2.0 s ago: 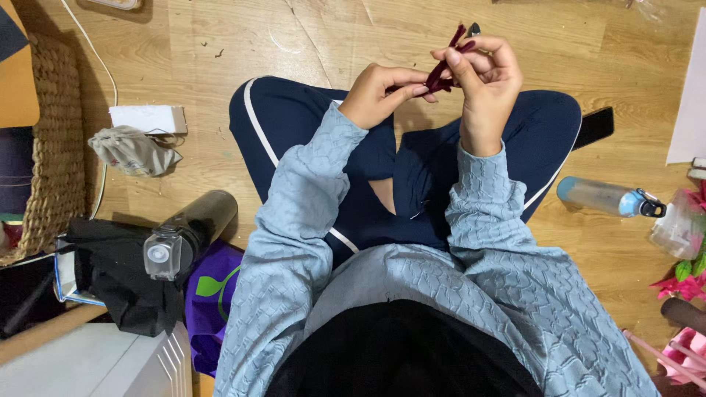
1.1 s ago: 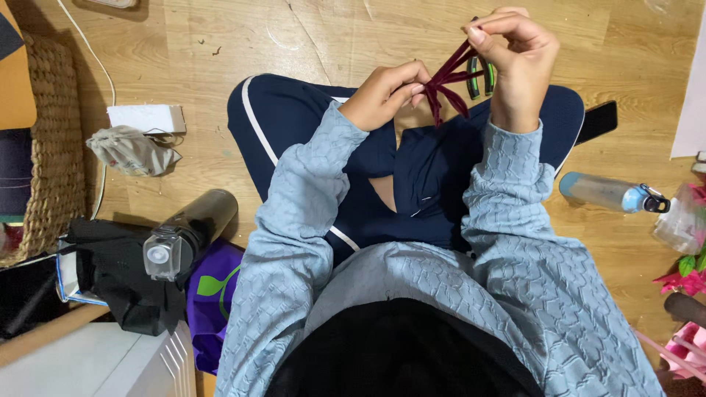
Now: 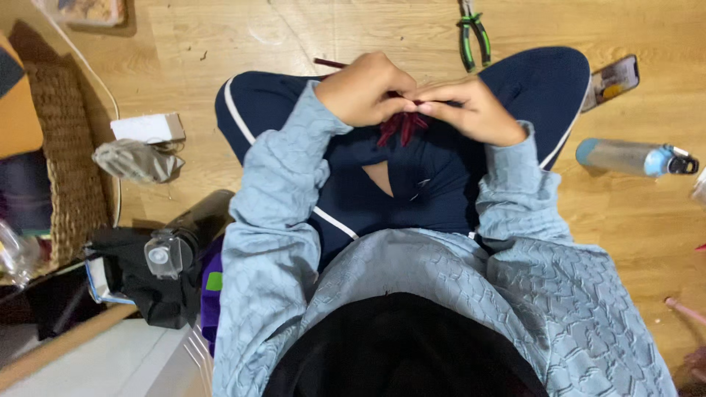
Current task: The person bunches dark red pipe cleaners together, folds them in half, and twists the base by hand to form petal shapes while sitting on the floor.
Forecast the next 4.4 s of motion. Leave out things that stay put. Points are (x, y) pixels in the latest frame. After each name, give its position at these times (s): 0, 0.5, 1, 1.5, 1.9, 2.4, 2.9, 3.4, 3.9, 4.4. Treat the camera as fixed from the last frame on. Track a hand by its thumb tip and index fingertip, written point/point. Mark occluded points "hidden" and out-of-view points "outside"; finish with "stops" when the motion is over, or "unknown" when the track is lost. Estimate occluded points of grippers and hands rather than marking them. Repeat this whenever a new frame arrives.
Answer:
bunch of dark red pipe cleaners: (403, 117) (414, 109) (416, 97) (421, 75) (401, 84) (347, 56) (379, 70) (383, 70) (390, 73) (390, 67)
left hand: (415, 110)/(394, 105) (419, 91)/(415, 90) (423, 73)/(399, 66) (408, 79)/(409, 57) (418, 63)/(406, 95) (347, 34)/(362, 40) (393, 44)/(397, 67) (396, 64)/(388, 62) (398, 68)/(393, 71) (397, 73)/(397, 68)
right hand: (421, 111)/(410, 103) (416, 102)/(402, 107) (418, 93)/(405, 108) (412, 86)/(403, 102) (386, 94)/(381, 103) (378, 102)/(365, 112) (392, 62)/(389, 79) (402, 72)/(394, 80) (403, 75)/(396, 88) (407, 72)/(405, 80)

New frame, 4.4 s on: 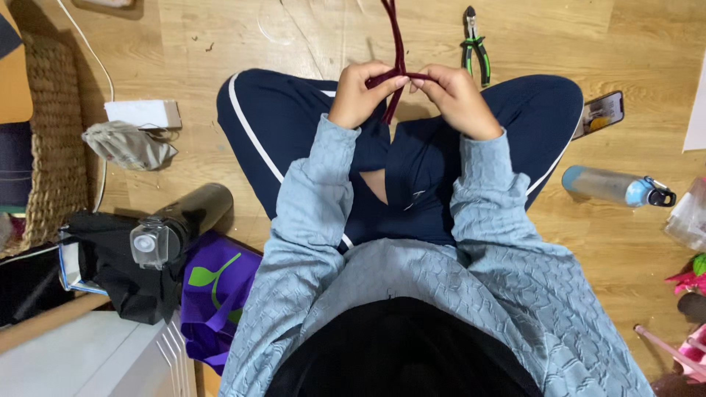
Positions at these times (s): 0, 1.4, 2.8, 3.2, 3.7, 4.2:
left hand: (406, 80)/(406, 76) (408, 71)/(401, 82) (403, 70)/(404, 64) (400, 63)/(401, 57) (403, 67)/(408, 70) (406, 70)/(412, 71)
right hand: (415, 81)/(412, 89) (406, 86)/(410, 115) (409, 84)/(400, 95) (398, 87)/(397, 95) (390, 92)/(384, 116) (395, 107)/(387, 81)

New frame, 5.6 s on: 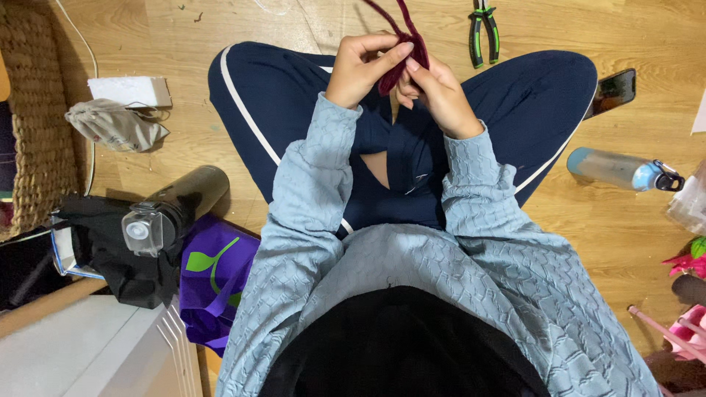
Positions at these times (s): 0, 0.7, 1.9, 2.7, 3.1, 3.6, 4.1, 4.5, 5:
bunch of dark red pipe cleaners: (406, 56) (404, 62) (403, 69) (400, 75) (393, 71) (434, 155) (473, 167) (472, 202) (486, 214)
left hand: (410, 49)/(410, 53) (407, 48)/(400, 53) (407, 53)/(403, 59) (421, 72)/(444, 87) (420, 62)/(429, 85) (454, 155)/(455, 179) (501, 178)/(469, 212) (500, 222)/(476, 252) (523, 225)/(518, 245)
right hand: (407, 62)/(412, 81) (397, 72)/(404, 92) (391, 90)/(380, 99) (389, 97)/(383, 111) (406, 130)/(417, 122) (451, 153)/(435, 118) (516, 128)/(511, 115) (528, 160)/(504, 145) (533, 182)/(530, 160)

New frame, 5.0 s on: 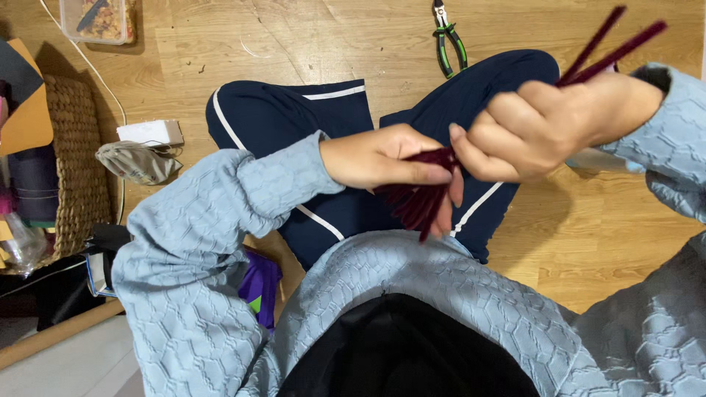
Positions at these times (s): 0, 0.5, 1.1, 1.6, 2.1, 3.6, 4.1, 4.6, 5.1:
bunch of dark red pipe cleaners: (426, 180) (434, 189) (440, 239) (436, 212) (435, 198) (430, 148) (433, 50) (424, 50) (415, 67)
left hand: (447, 179)/(457, 203) (460, 189)/(443, 214) (444, 245)/(416, 250) (438, 212)/(419, 226) (451, 209)/(462, 222) (427, 150)/(394, 169) (413, 73)/(410, 78) (436, 51)/(395, 68) (419, 84)/(400, 89)
right hand: (470, 149)/(460, 127) (493, 147)/(474, 138) (502, 190)/(479, 182) (490, 157)/(474, 148) (482, 152)/(466, 136) (450, 145)/(445, 137) (449, 51)/(431, 65) (436, 49)/(436, 37) (423, 70)/(425, 54)

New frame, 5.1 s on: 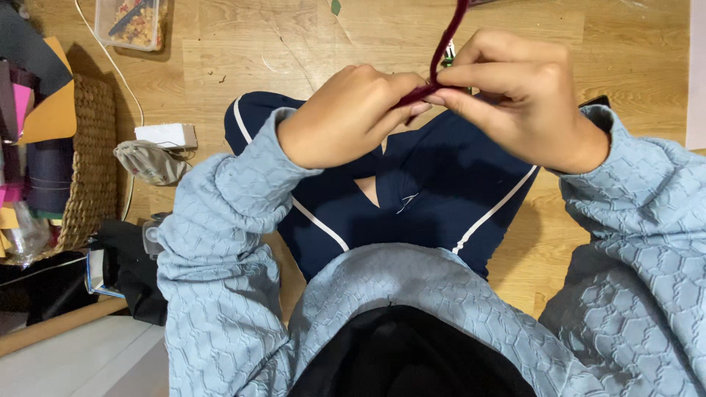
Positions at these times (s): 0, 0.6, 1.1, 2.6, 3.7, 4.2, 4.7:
bunch of dark red pipe cleaners: (424, 92) (418, 101) (431, 111) (433, 66) (431, 82) (422, 88) (414, 94)
left hand: (426, 106)/(408, 110) (423, 108)/(396, 128) (417, 78)/(447, 28) (419, 61)/(430, 69) (427, 87)/(418, 110) (419, 88)/(415, 123) (397, 92)/(407, 49)
right hand: (431, 94)/(433, 81) (433, 85)/(435, 85) (439, 82)/(462, 99) (451, 43)/(451, 31) (442, 70)/(437, 61) (431, 80)/(434, 64) (421, 93)/(432, 69)

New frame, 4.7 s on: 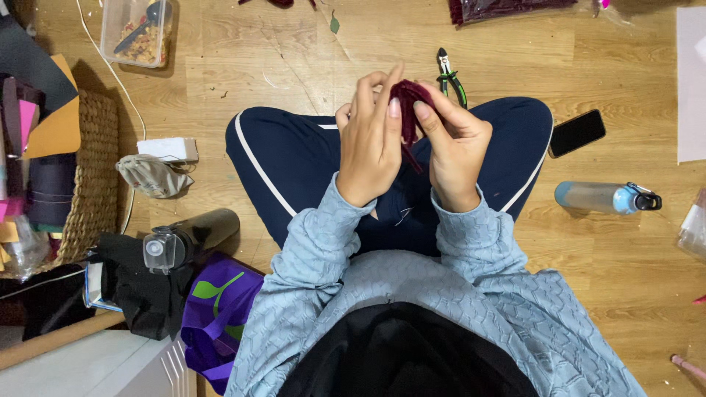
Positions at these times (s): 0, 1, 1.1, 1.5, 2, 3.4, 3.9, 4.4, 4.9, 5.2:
bunch of dark red pipe cleaners: (409, 108) (386, 85) (383, 86) (385, 89) (388, 116) (390, 98) (385, 99) (382, 100) (378, 95) (381, 100)
left hand: (392, 106)/(402, 65) (375, 76)/(377, 69) (371, 78)/(375, 72) (368, 82)/(380, 83) (389, 113)/(383, 108) (377, 106)/(373, 91) (376, 95)/(373, 86) (373, 96)/(367, 82) (368, 88)/(359, 74) (373, 97)/(365, 82)
right hand: (417, 107)/(426, 85) (389, 90)/(381, 109) (385, 97)/(382, 116) (380, 97)/(371, 95) (386, 124)/(398, 131) (392, 105)/(398, 100) (388, 110)/(388, 101) (382, 119)/(380, 98) (378, 113)/(383, 96) (386, 107)/(389, 101)

